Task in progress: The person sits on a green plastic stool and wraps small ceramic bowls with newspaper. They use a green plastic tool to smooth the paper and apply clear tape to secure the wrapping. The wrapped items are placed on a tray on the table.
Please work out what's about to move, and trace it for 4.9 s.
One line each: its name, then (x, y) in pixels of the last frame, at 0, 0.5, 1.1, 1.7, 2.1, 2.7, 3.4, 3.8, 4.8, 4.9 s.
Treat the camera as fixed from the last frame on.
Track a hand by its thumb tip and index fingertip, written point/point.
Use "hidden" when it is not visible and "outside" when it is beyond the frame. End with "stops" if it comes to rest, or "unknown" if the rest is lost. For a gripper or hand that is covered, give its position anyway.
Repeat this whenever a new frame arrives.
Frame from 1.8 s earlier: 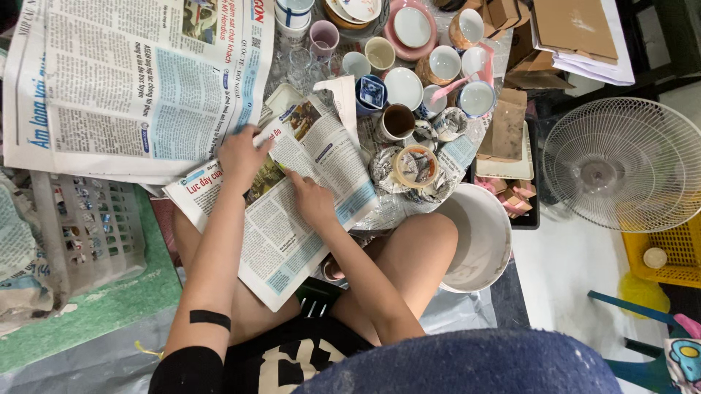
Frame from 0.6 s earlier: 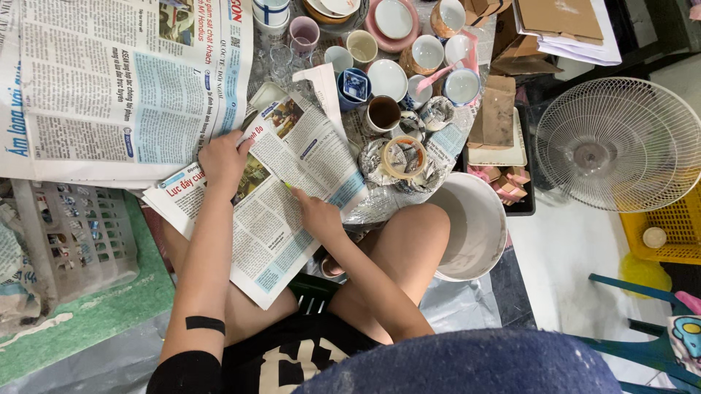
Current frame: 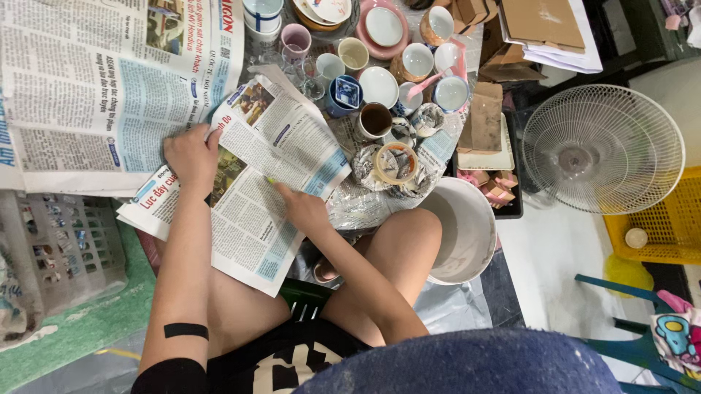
green utility knife: (272, 182) (285, 190) (307, 201) (316, 207) (318, 207) (320, 209) (364, 203) (402, 149) (404, 170) (400, 168)
newspaper section with large green photo: (241, 188) (241, 192) (243, 188) (242, 186) (235, 184) (152, 128) (256, 169) (266, 181) (249, 213) (251, 213)
left hand: (219, 132)/(210, 134) (220, 134)/(209, 134) (220, 130)/(209, 133) (218, 129)/(208, 132) (213, 125)/(202, 127) (135, 91)/(125, 92) (324, 223)/(310, 203) (250, 162)/(229, 137) (222, 158)/(208, 154) (221, 161)/(208, 158)
right hand: (290, 203)/(278, 183) (305, 207)/(293, 191) (328, 218)/(315, 200) (339, 225)/(323, 207) (342, 227)/(328, 209) (338, 225)/(330, 208) (345, 205)/(359, 203) (362, 151)/(386, 146) (388, 189)/(395, 183) (383, 187)/(391, 180)

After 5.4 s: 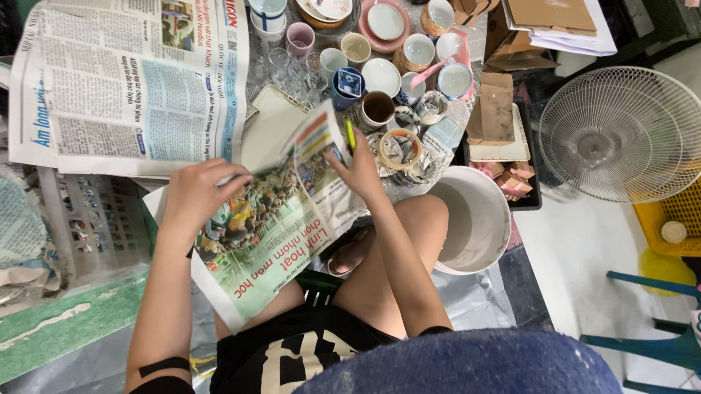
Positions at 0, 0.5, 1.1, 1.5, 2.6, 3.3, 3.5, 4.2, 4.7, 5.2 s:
green utility knife: (350, 136) (373, 121) (488, 153) (520, 185) (397, 180) (362, 186) (356, 172) (358, 170) (386, 190) (248, 128)
newspaper section with large green photo: (268, 224) (259, 233) (216, 199) (115, 66) (132, 40) stops
small newspaper piece with colored stripes: hidden hidden (399, 139) (430, 163) (321, 183) (267, 151) (274, 160) (226, 137) (337, 160) (424, 203)
white paper scrap: (271, 68) (271, 68) (271, 68) (271, 68) (271, 68) (271, 68) (271, 68) (335, 165) (362, 172) hidden
left hand: (250, 179)/(243, 174) (234, 190)/(225, 183) (117, 159)/(120, 167) (20, 118)/(32, 113) (261, 175)/(250, 161) (238, 168)/(242, 165) (240, 170)/(243, 165) (196, 168)/(188, 166) (318, 182)/(310, 156) (389, 222)/(393, 203)
right hand: (328, 155)/(351, 128) (348, 139)/(361, 141) (458, 145)/(466, 155) (490, 171)/(497, 181) (379, 188)/(387, 192) (355, 201)/(365, 192) (350, 199)/(361, 177) (351, 193)/(351, 180) (371, 199)/(377, 194) (257, 150)/(253, 136)

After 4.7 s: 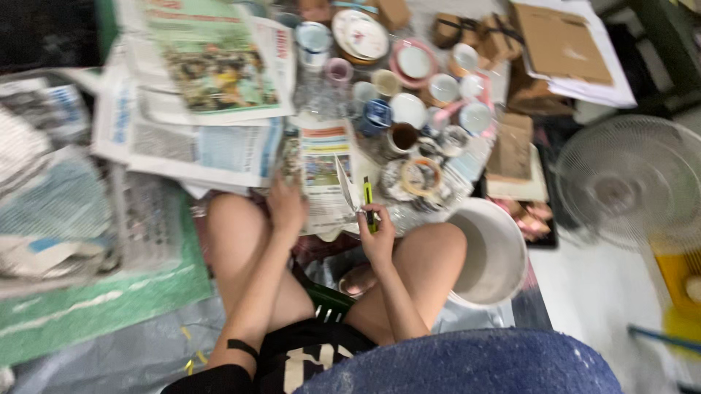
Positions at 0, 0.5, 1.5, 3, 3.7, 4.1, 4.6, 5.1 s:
green utility knife: (369, 202) (231, 151) (330, 194) (337, 208) stops
small newspaper piece with colored stripes: (323, 175) (411, 212) (273, 183) (258, 184) (274, 200) (279, 165) (130, 99) (275, 152)
blue and white ceramic bowl: (475, 117) (475, 117) (475, 117) (426, 91) (452, 94) (411, 136) (287, 186) (287, 185)
left hand: (305, 198)/(296, 173) (378, 233)/(381, 214) (250, 201)/(243, 198) (275, 221)/(273, 210) (243, 223)/(220, 208) (246, 205)/(235, 207) (164, 134)/(165, 138) (292, 200)/(293, 196)
right hand: (358, 212)/(364, 206) (242, 171)/(238, 157) (329, 223)/(329, 200) (419, 131)/(428, 113) (445, 121)/(452, 115) (406, 167)/(411, 157) (304, 205)/(306, 195) (297, 210)/(303, 182)

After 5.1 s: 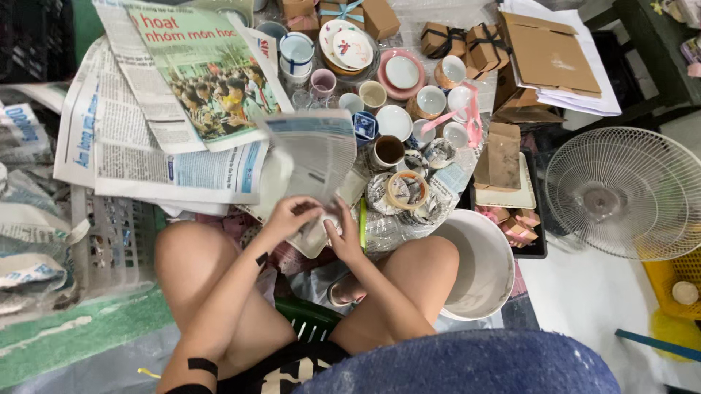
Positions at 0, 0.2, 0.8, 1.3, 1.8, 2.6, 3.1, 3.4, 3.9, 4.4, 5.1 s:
small newspaper piece with colored stripes: (310, 164) (291, 159) (286, 156) (293, 158) (294, 158) (331, 173) (331, 168) (342, 174) (315, 180) (324, 162) (298, 179)
newspaper piece with blue text box: hidden hidden hidden hidden hidden (262, 135) (173, 140) (81, 72) (138, 77) (150, 89) (150, 89)
left hand: (320, 211)/(320, 207) (322, 209)/(321, 208) (320, 207)/(319, 202) (318, 208)/(321, 201) (315, 206)/(318, 207) (220, 148)/(216, 142) (122, 90)/(100, 95) (37, 53)/(24, 55) (136, 112)/(82, 87) (293, 181)/(275, 160) (313, 211)/(308, 183)
right hand: (323, 221)/(332, 195) (326, 222)/(326, 204) (321, 220)/(322, 217) (317, 223)/(323, 217) (319, 221)/(323, 217) (360, 200)/(355, 201) (377, 190)/(373, 195) (396, 187)/(391, 191) (360, 197)/(370, 185) (354, 198)/(353, 182) (333, 211)/(334, 198)

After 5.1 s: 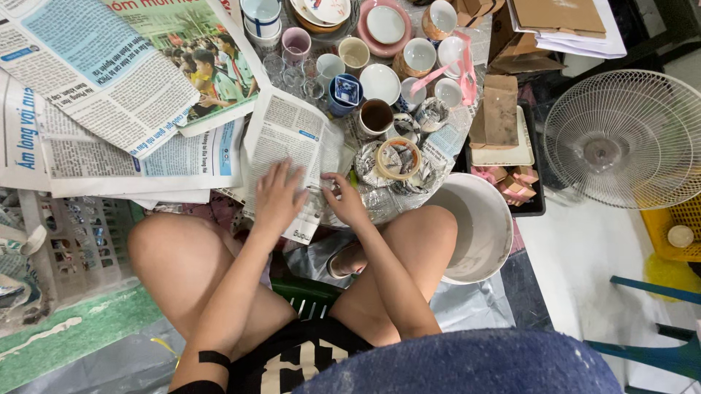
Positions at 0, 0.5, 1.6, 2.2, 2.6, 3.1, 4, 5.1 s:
small newspaper piece with colored stripes: (285, 159) (298, 154) (278, 153) (295, 167) (292, 175) (288, 175) (303, 180) (300, 181)
blue and white ceramic bowl: hidden hidden (333, 159) (323, 169) (331, 163) (334, 161) (427, 115) hidden
ceramic mug with brown interior: (373, 118) (373, 118) (373, 118) (373, 118) (373, 118) (373, 118) (373, 118) (391, 114)
left hand: (303, 192)/(296, 163) (324, 204)/(302, 168) (242, 181)/(251, 176) (265, 188)/(247, 158) (263, 195)/(253, 162) (269, 189)/(261, 167) (284, 196)/(277, 179) (274, 189)/(274, 175)
right hand: (324, 190)/(325, 177) (336, 180)/(343, 167) (320, 187)/(336, 181) (320, 194)/(332, 183) (319, 188)/(334, 179) (323, 188)/(335, 178) (416, 141)/(427, 131) (386, 134)/(390, 126)

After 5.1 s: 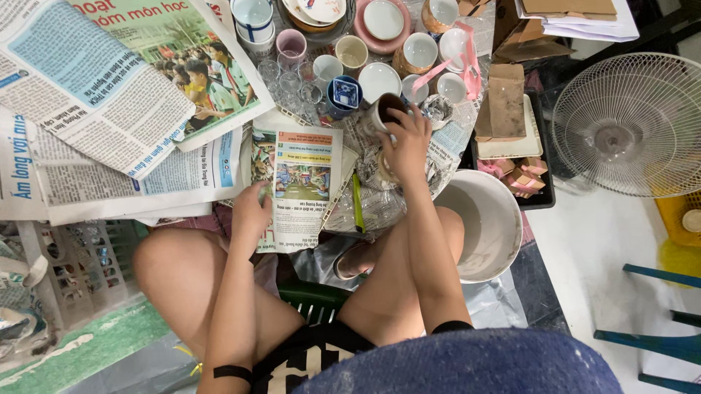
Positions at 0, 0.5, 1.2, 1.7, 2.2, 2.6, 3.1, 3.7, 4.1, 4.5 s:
small newspaper piece with colored stripes: (294, 186) (287, 186) (273, 164) (269, 160) (269, 159) (269, 154) (269, 152) (270, 153) (288, 149) (290, 148)
ceramic mug with brown interior: (383, 116) (318, 197) (298, 196) (298, 199) (293, 194) (292, 196) (292, 194) (287, 197) (290, 195) (289, 192)
left hand: (267, 195)/(266, 181) (262, 202)/(263, 185) (255, 191)/(254, 168) (273, 204)/(263, 183) (292, 215)/(284, 181) (292, 214)/(285, 183) (296, 219)/(284, 179) (289, 209)/(282, 179) (292, 212)/(283, 181) (297, 205)/(286, 177)
right hand: (379, 135)/(383, 127) (337, 199)/(331, 195) (312, 196)/(306, 196) (307, 199)/(307, 201) (320, 207)/(328, 192) (307, 225)/(304, 219) (303, 219)/(299, 208) (304, 213)/(291, 191) (301, 213)/(290, 181) (301, 201)/(291, 181)

